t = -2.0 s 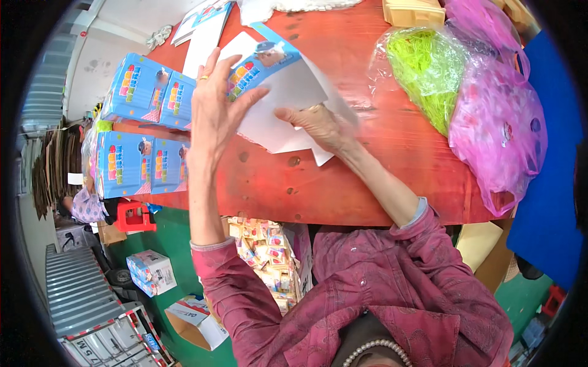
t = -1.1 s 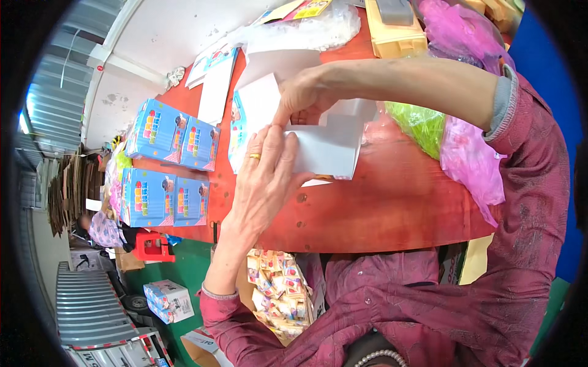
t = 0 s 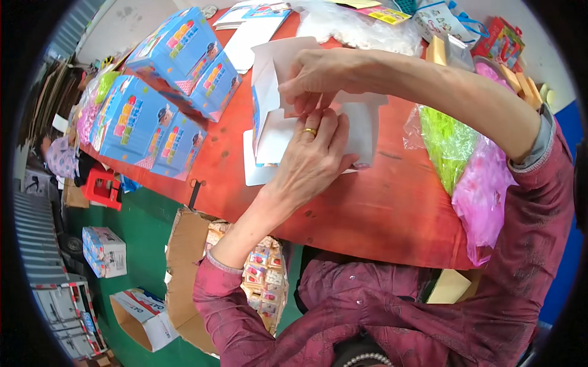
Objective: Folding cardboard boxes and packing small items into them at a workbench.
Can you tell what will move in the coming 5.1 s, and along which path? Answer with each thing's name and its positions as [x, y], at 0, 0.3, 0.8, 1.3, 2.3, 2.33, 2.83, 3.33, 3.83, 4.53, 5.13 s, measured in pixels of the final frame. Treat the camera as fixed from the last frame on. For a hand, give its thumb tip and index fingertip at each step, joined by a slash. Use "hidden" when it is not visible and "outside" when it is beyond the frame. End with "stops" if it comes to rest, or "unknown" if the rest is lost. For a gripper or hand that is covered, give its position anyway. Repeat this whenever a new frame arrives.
blue printed cardboard box with white flaps: [308, 115] [307, 110] [317, 110] [316, 114] [304, 132] [303, 132] [296, 136] [301, 146] [307, 148] [299, 157] [296, 156]
left hand: [344, 156]/[343, 116] [341, 157]/[337, 128] [282, 145]/[267, 114] [270, 145]/[259, 127] [231, 133]/[264, 119] [230, 133]/[264, 119] [237, 157]/[269, 142] [277, 172]/[290, 154] [294, 172]/[300, 150] [255, 207]/[260, 185] [260, 194]/[264, 174]
right hand: [274, 92]/[296, 105] [267, 108]/[285, 104] [275, 98]/[281, 105] [273, 97]/[281, 107] [282, 126]/[284, 122] [283, 126]/[285, 122] [292, 109]/[285, 107] [320, 98]/[310, 95] [307, 123]/[298, 117] [284, 151]/[283, 136] [299, 155]/[303, 146]

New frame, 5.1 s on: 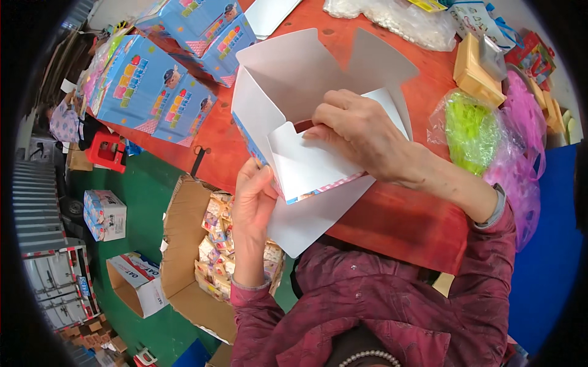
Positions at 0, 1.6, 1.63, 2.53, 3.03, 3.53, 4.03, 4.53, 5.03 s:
blue printed cardboard box with white flaps: [312, 133] [296, 140] [297, 139] [302, 146] [305, 145] [303, 143] [301, 141] [309, 148] [308, 151]
left hand: [267, 170]/[274, 148] [279, 158]/[287, 137] [280, 158]/[288, 137] [326, 149]/[339, 126] [325, 155]/[334, 133] [321, 161]/[333, 132] [325, 170]/[329, 157] [307, 150]/[315, 136] [283, 145]/[286, 131]
right hand: [316, 133]/[322, 123] [348, 106]/[345, 93] [364, 93]/[360, 77] [369, 101]/[347, 75] [342, 125]/[321, 102] [332, 116]/[328, 75] [333, 120]/[330, 77] [340, 122]/[328, 72] [340, 124]/[330, 75]

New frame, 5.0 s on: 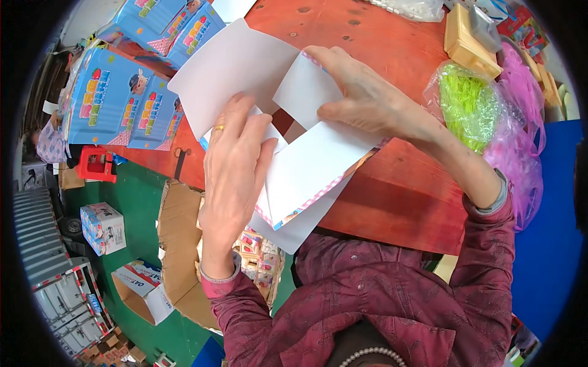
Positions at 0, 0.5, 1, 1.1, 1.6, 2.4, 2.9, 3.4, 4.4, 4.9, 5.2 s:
blue printed cardboard box with white flaps: [289, 142] [288, 143] [295, 138] [297, 138] [295, 141] [302, 131] [287, 156] [319, 169] [313, 181] [298, 186] [298, 190]
left hand: [260, 140]/[262, 123] [270, 147]/[277, 123] [253, 134]/[250, 113] [249, 129]/[247, 110] [254, 168]/[256, 138] [259, 125]/[262, 90] [296, 186]/[262, 142] [320, 185]/[317, 113] [306, 168]/[321, 131] [310, 219]/[283, 167] [336, 252]/[288, 186]
right hand: [323, 109]/[307, 55] [320, 102]/[306, 57] [342, 107]/[324, 73] [344, 110]/[323, 76] [345, 120]/[330, 91] [365, 99]/[372, 47] [345, 105]/[311, 92] [396, 174]/[386, 131] [376, 197]/[341, 175] [336, 199]/[329, 154] [317, 187]/[301, 131]

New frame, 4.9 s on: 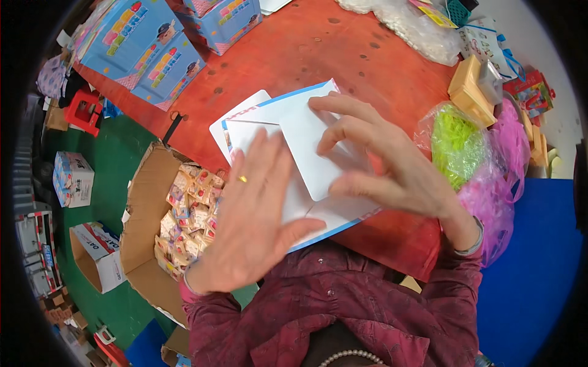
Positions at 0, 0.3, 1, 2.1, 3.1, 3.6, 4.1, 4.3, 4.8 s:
blue printed cardboard box with white flaps: [299, 165] [297, 170] [319, 168] [314, 167] [318, 165] [312, 166] [312, 165] [312, 166] [317, 162]
left hand: [300, 201]/[289, 144] [316, 240]/[287, 164] [290, 216]/[273, 148] [265, 128]/[257, 112] [293, 181]/[274, 195] [284, 173]/[281, 179] [276, 165]/[288, 156] [275, 162]/[287, 154] [301, 186]/[299, 153]
right hand: [331, 185]/[336, 143] [318, 170]/[316, 117] [382, 153]/[415, 161] [375, 161]/[367, 180] [346, 241]/[345, 149] [333, 238]/[331, 179] [332, 237]/[338, 182] [331, 239]/[337, 179] [344, 216]/[374, 137]

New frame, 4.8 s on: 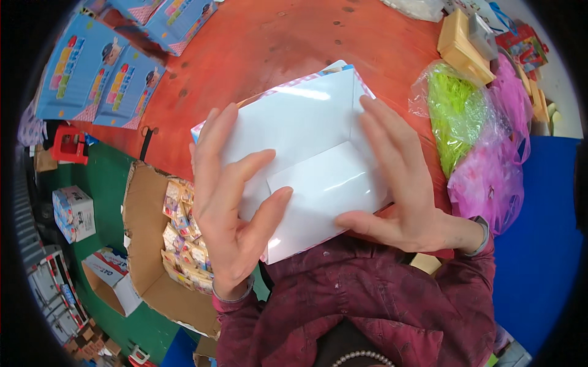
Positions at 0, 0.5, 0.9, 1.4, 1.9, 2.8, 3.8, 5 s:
blue printed cardboard box with white flaps: [294, 161] [304, 153] [299, 156] [304, 153] [295, 150] [291, 90] [288, 86] [290, 71]
left hand: [281, 192]/[270, 155] [279, 201]/[272, 163] [290, 209]/[280, 171] [282, 199]/[276, 154] [224, 189]/[168, 143] [207, 171]/[191, 147] [325, 123]/[305, 83] [181, 37]/[208, 20]
right hand: [339, 218]/[360, 118] [346, 192]/[368, 98] [341, 176]/[351, 104] [356, 114]/[350, 100] [351, 122]/[331, 99] [307, 190]/[290, 172] [360, 84]/[366, 44] [385, 67]/[340, 44]

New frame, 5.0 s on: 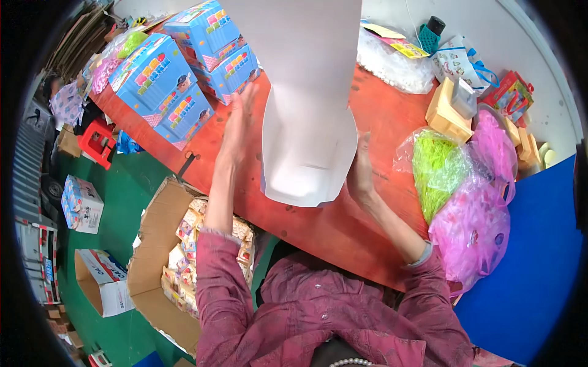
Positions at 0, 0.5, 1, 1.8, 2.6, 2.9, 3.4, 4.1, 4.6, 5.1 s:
blue printed cardboard box with white flaps: [308, 133] [318, 137] [325, 144] [330, 129] [321, 135] stops
bunch of snack packets: hidden hidden hidden hidden [242, 246] [242, 251] [243, 253] [232, 251] [201, 227] [252, 191]
left hand: [245, 94]/[259, 86] [274, 98]/[297, 94] [230, 118]/[243, 104] [342, 171]/[333, 143] [234, 247]/[224, 246] [235, 245]/[230, 249] [247, 245]/[229, 237] [233, 254]/[231, 244] [193, 238]/[196, 222] [238, 204]/[227, 183]
right hand: [369, 133]/[343, 118] [367, 130]/[350, 112] [393, 137]/[369, 124] [379, 125]/[363, 117] [265, 263]/[254, 250] [277, 271]/[269, 263] [282, 273]/[277, 265] [276, 274]/[269, 265] [222, 242]/[230, 214] [265, 215]/[262, 178]

